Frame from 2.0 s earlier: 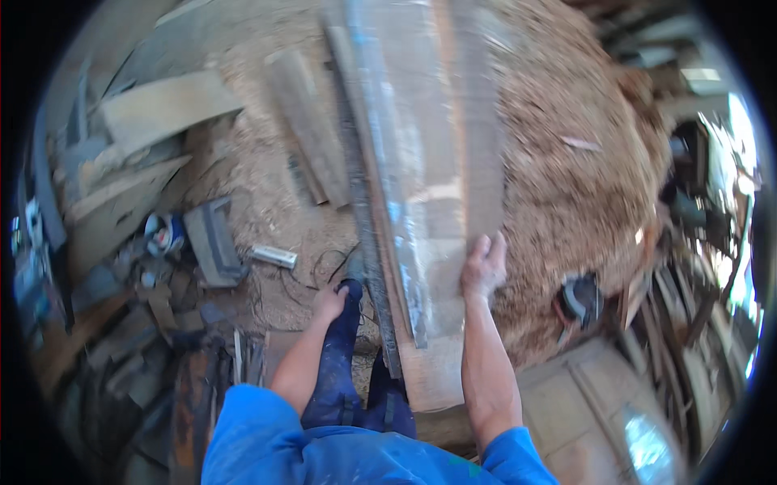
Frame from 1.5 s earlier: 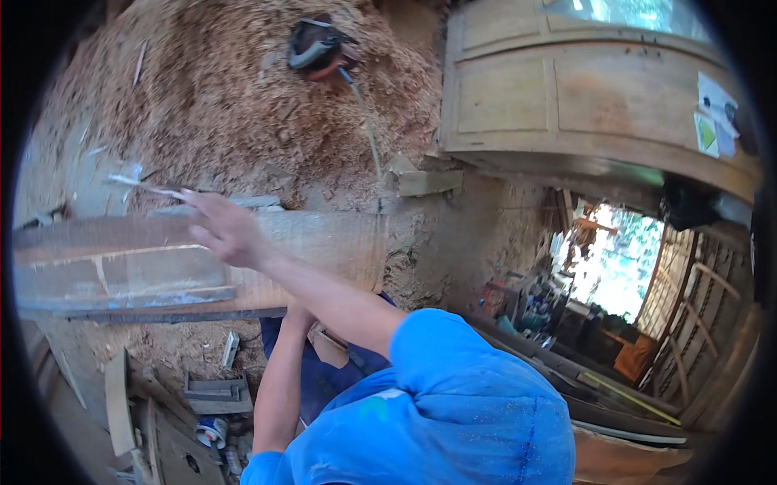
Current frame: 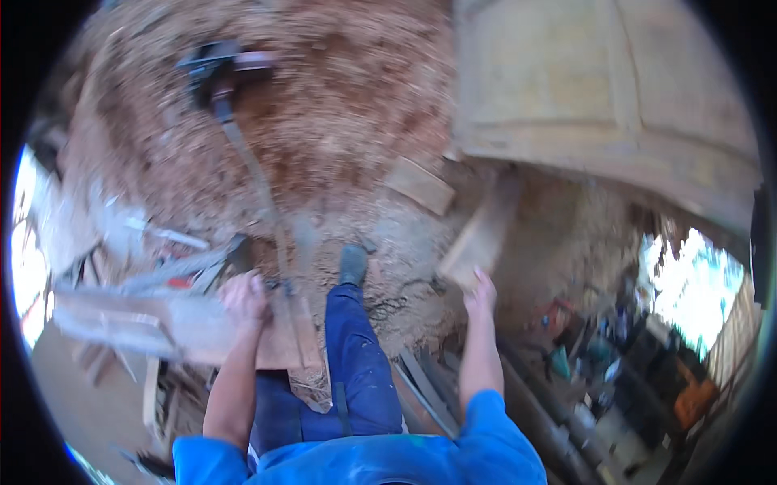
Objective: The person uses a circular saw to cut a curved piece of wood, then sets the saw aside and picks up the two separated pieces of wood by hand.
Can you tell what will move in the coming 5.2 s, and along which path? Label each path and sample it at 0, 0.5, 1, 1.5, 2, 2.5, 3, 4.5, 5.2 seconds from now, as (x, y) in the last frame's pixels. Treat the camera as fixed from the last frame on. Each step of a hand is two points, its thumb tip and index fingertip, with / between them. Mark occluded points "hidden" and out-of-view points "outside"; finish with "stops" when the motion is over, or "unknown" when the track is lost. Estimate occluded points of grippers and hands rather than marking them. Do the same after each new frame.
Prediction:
long guide board with blue paint marks: (109, 325) (109, 325) (111, 317) (110, 315) (107, 329) (100, 294) (98, 297) (99, 291) (107, 293)
rough-edged brown wooden plank: (482, 233) (384, 370) (85, 323) (87, 292) (85, 301) (88, 299) (85, 294) stops
left hand: (257, 279)/(255, 273) (247, 279)/(234, 262) (140, 324)/(145, 333) (140, 313)/(142, 327) (133, 335)/(137, 338) (118, 300)/(126, 310) (118, 298)/(126, 307) (122, 296)/(129, 309) (110, 275)/(94, 273)
right hand: (477, 270)/(474, 265) (468, 458)/(480, 443) (164, 314)/(179, 300) (137, 263)/(143, 245) (134, 270)/(137, 254) (148, 285)/(144, 269) (149, 278)/(145, 269) (151, 280)/(148, 272) (148, 282)/(145, 275)

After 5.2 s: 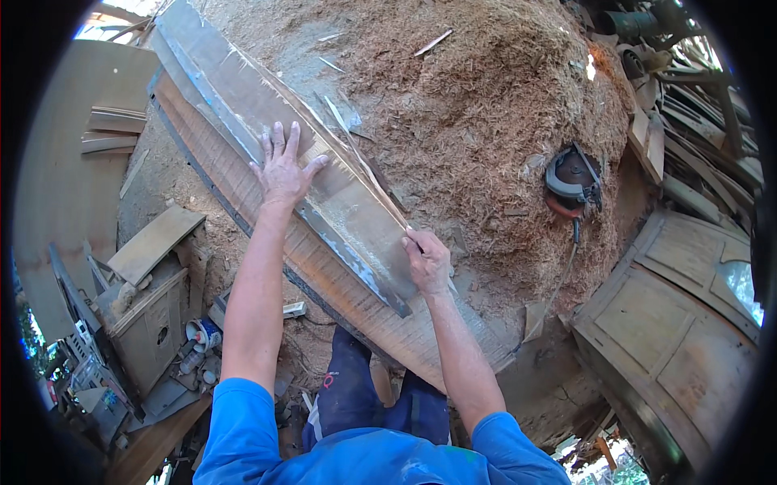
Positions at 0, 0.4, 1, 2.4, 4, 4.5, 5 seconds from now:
red and grey circular saw: (571, 183) (571, 183) (571, 183) (570, 181) (502, 331) (419, 317) (391, 292)
long guide board with blue paint marks: (303, 170) (292, 167) hidden (301, 165) (343, 172) (335, 167) (332, 167)
rough-edged brown wooden plank: (369, 179) (351, 171) (340, 153) (364, 174) stops
right hand: (406, 241)/(409, 232) (405, 240)/(407, 233) (407, 229)/(405, 208) (546, 221)/(548, 220) (526, 366)/(536, 346) (447, 358)/(471, 315) (427, 342)/(443, 301)

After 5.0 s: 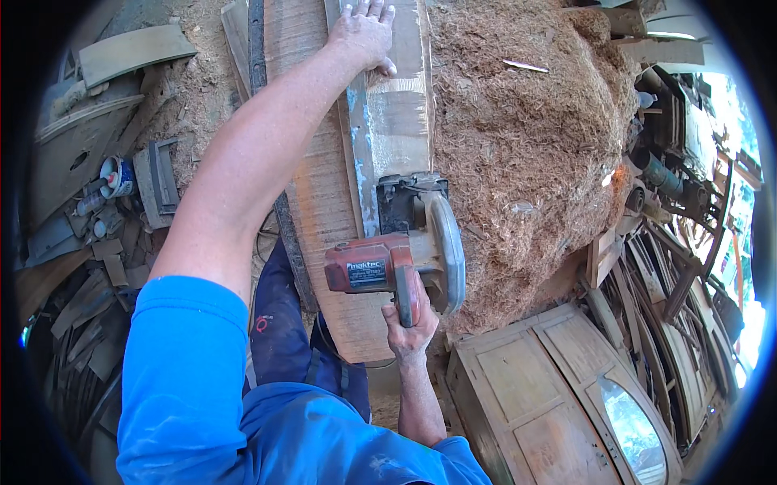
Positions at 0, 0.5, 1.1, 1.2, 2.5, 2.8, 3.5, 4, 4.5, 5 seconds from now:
red and grey circular saw: (401, 249) (405, 229) (412, 205) (414, 199) (395, 126) (386, 109) (402, 80) (388, 40) (374, 20) outside
long guide board with blue paint marks: (388, 91) (390, 91) (391, 91) (392, 89) (387, 84) (386, 83) (388, 67) (389, 60) (382, 58) (385, 43)
right hand: (380, 307)/(412, 276) (378, 293)/(413, 262) (373, 275)/(411, 242) (372, 272)/(410, 238) (365, 229)/(408, 191) (365, 217)/(408, 179) (364, 206)/(408, 167) (362, 190)/(406, 150) (360, 170)/(404, 133) (359, 150)/(404, 114)

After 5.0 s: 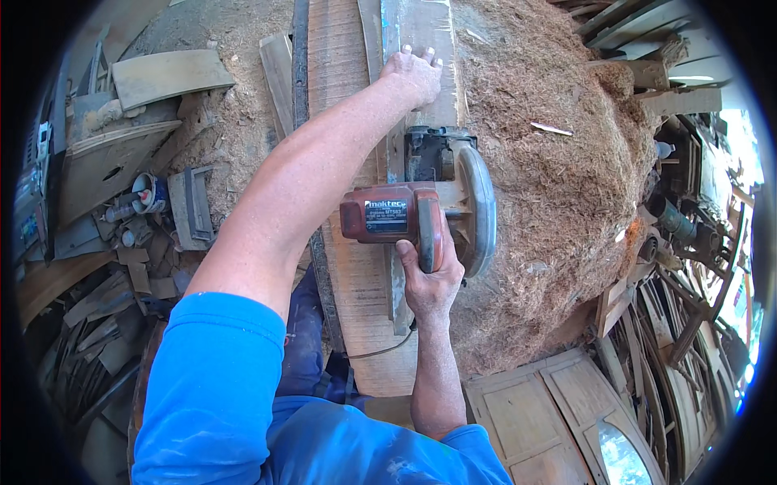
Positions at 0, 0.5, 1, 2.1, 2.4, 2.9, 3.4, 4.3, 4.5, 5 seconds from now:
red and grey circular saw: (425, 201) (424, 185) (425, 168) (426, 129) (419, 124) (425, 122) (422, 111) (420, 79) (419, 71) (419, 47)
long guide board with blue paint marks: (421, 115) (422, 106) (422, 94) (418, 36) (413, 20) (416, 41) (418, 35) (410, 162) (409, 157) (413, 141)
left hand: (421, 93)/(436, 58) (421, 84)/(436, 60) (410, 87)/(437, 62) (403, 67)/(430, 44) (398, 59)/(426, 32) (432, 312)/(436, 292) (436, 281)/(442, 257) (432, 282)/(440, 252) (434, 284)/(442, 254) (441, 285)/(447, 255)
right hand: (398, 241)/(438, 207) (397, 223)/(437, 189) (398, 201)/(437, 168) (398, 151)/(433, 122) (390, 143)/(427, 116) (397, 139)/(432, 113) (400, 126)/(427, 100) (399, 80)/(421, 60) (398, 72)/(421, 53) (401, 43)/(414, 36)

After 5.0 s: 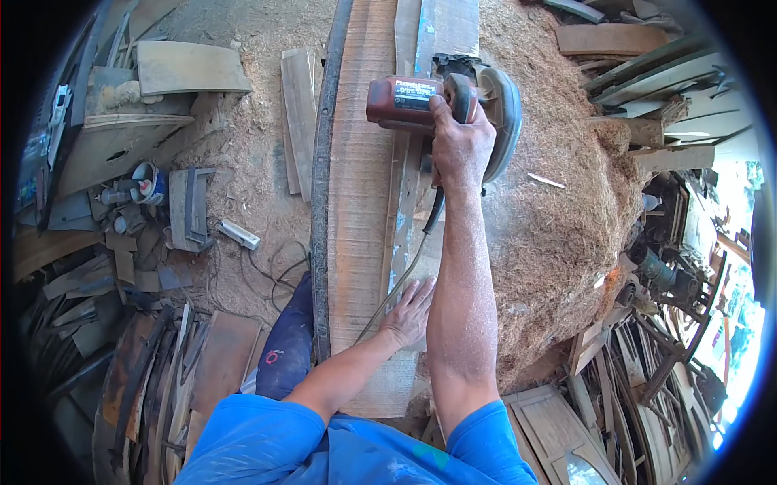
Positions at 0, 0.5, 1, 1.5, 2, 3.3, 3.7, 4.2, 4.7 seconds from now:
red and grey circular saw: (450, 104) (451, 87) (463, 78) (473, 72) (486, 61) (495, 395) (536, 341) (527, 327) (526, 332)
long guide board with blue paint marks: (421, 182) (423, 177) (415, 167) (407, 159) (461, 150) (425, 209) (413, 197) (418, 204) (398, 212)
left hand: (430, 318)/(438, 292) (434, 323)/(440, 295) (427, 325)/(435, 300) (431, 326)/(435, 296) (428, 320)/(430, 288) (399, 199)/(372, 155) (391, 198)/(373, 158) (383, 211)/(369, 163) (341, 231)/(327, 174)
right hand: (436, 99)/(447, 92) (440, 78)/(449, 75) (435, 62)/(446, 65) (428, 44)/(446, 48) (425, 28)/(451, 34) (469, 380)/(471, 372) (508, 331)/(514, 325) (495, 323)/(503, 318) (445, 256)/(454, 248)

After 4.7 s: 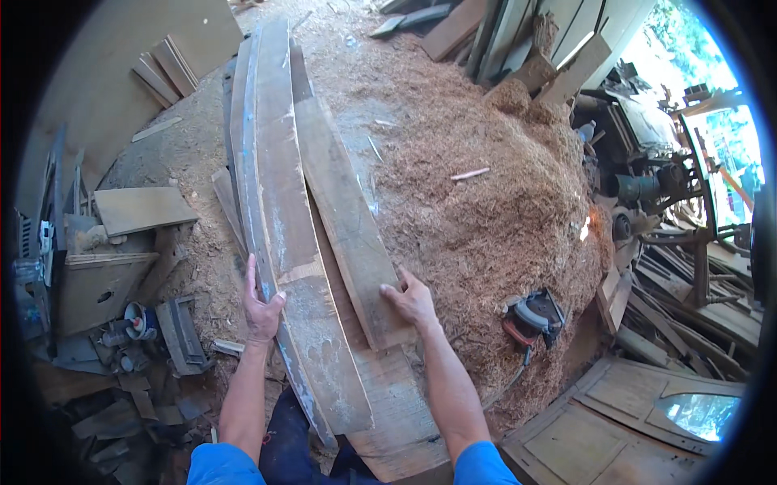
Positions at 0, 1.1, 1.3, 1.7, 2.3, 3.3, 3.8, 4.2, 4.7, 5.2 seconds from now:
long guide board with blue paint marks: (289, 249) (111, 200) (111, 200) (273, 235) (308, 255) (372, 249) (368, 249) (371, 252) (373, 253) (376, 262)
rough-edged brown wooden plank: (350, 224) (363, 336) (352, 309) (378, 269) (359, 240) (380, 276) (379, 279) (382, 282) stops
left hand: (280, 297)/(252, 254) (411, 353)/(382, 340) (373, 312)/(363, 281) (296, 281)/(260, 274) (295, 277)/(276, 280) (335, 261)/(307, 262) (332, 263)/(304, 265) (335, 263)/(306, 266) (336, 262)/(304, 264) (358, 242)/(349, 196)
right hand: (394, 284)/(404, 276) (440, 369)/(453, 357) (431, 365)/(435, 368) (423, 321)/(421, 328) (389, 301)/(393, 300) (405, 377)/(418, 367) stops

